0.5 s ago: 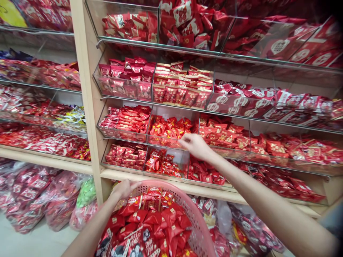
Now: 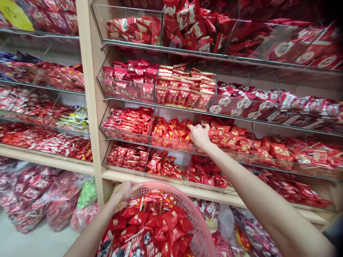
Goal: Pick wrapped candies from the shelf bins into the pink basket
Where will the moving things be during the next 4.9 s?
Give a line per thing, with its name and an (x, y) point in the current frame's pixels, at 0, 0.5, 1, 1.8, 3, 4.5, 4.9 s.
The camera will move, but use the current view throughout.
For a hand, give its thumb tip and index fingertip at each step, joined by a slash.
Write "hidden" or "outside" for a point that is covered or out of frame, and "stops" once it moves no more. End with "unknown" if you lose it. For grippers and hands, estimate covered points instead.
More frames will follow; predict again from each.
pink plastic basket: (155, 228) (156, 233) (153, 236) (156, 228) (156, 227) (152, 238) (153, 235)
right hand: (193, 131)/(188, 128) (197, 126)/(193, 119) (192, 248)/(181, 241) (183, 156)/(179, 154) (178, 134)/(178, 134) (185, 226)/(186, 232) (188, 238)/(190, 246)

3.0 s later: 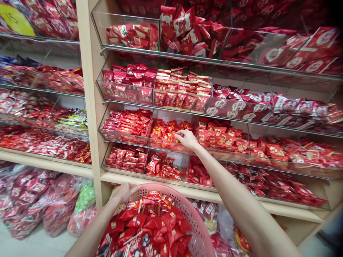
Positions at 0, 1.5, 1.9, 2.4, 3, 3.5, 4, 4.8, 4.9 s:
pink plastic basket: (154, 228) (151, 240) (152, 237) (153, 233) (153, 228) (153, 231) (152, 236) stops
right hand: (176, 135)/(176, 135) (182, 226)/(184, 232) (186, 238)/(188, 246) (188, 185)/(186, 188) (185, 143)/(187, 144) (187, 141)/(186, 142) (194, 140)/(192, 143) unknown

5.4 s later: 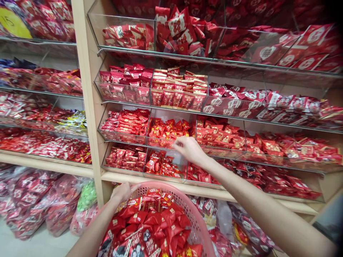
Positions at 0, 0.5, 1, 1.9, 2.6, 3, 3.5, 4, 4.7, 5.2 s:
pink plastic basket: (153, 227) (153, 225) (154, 226) (151, 241) (149, 244) (150, 243) (153, 236) (154, 230) (154, 232) (152, 235)
red and yellow wrapped candy: hidden hidden (179, 133) (176, 219) hidden hidden hidden hidden hidden hidden
right hand: (173, 147)/(175, 151) (173, 139)/(177, 136) (180, 135)/(179, 136) (186, 212)/(188, 222) outside outside (171, 201)/(174, 208) (175, 138)/(178, 142) (172, 142)/(176, 142) (175, 134)/(178, 137)

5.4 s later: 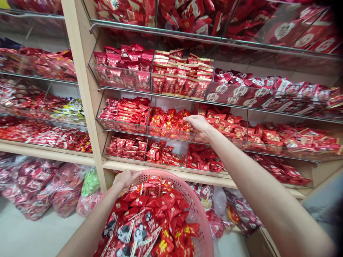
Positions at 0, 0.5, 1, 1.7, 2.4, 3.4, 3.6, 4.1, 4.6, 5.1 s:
pink plastic basket: (153, 221) (150, 226) (151, 226) (153, 215) (155, 211) (155, 213) (155, 213) (154, 219) stops
red and yellow wrapped candy: hidden hidden hidden hidden hidden (175, 127) (177, 126) (182, 121) hidden hidden
right hand: (183, 119)/(186, 122) (182, 210)/(183, 212) (177, 234)/(178, 232) (163, 202)/(171, 203) (174, 128)/(174, 128) (177, 125)/(179, 129) (177, 123)/(181, 127) (184, 117)/(186, 121) (188, 230)/(186, 228) outside

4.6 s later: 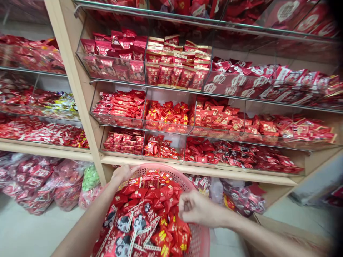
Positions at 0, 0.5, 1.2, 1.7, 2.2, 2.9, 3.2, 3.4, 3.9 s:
pink plastic basket: (152, 210) (151, 211) (154, 204) (154, 203) (154, 202) (152, 207) (151, 211) (149, 214) (149, 216)
red and yellow wrapped candy: hidden hidden hidden hidden (170, 115) (175, 115) (173, 124) (182, 202) hidden
right hand: (185, 218)/(183, 217) (172, 252)/(168, 255) (174, 118)/(171, 116) (172, 119)/(170, 117) (173, 114)/(171, 115) (178, 110)/(176, 112) (180, 123)/(178, 126) (182, 159)/(179, 164) (182, 186)/(179, 188)

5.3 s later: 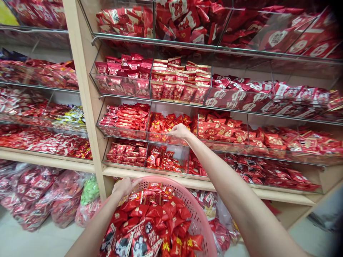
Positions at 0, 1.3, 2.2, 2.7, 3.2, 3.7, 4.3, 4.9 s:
pink plastic basket: (155, 225) (154, 229) (154, 226) (155, 221) (154, 223) (154, 223) (149, 236) (153, 228)
red and yellow wrapped candy: (167, 133) (176, 139) hidden hidden hidden hidden hidden hidden
red and yellow wrapped candy: hidden hidden hidden hidden hidden (175, 131) (177, 188) hidden
right hand: (166, 134)/(171, 136) (184, 137)/(184, 142) (182, 222)/(184, 222) (177, 134)/(180, 133) unknown

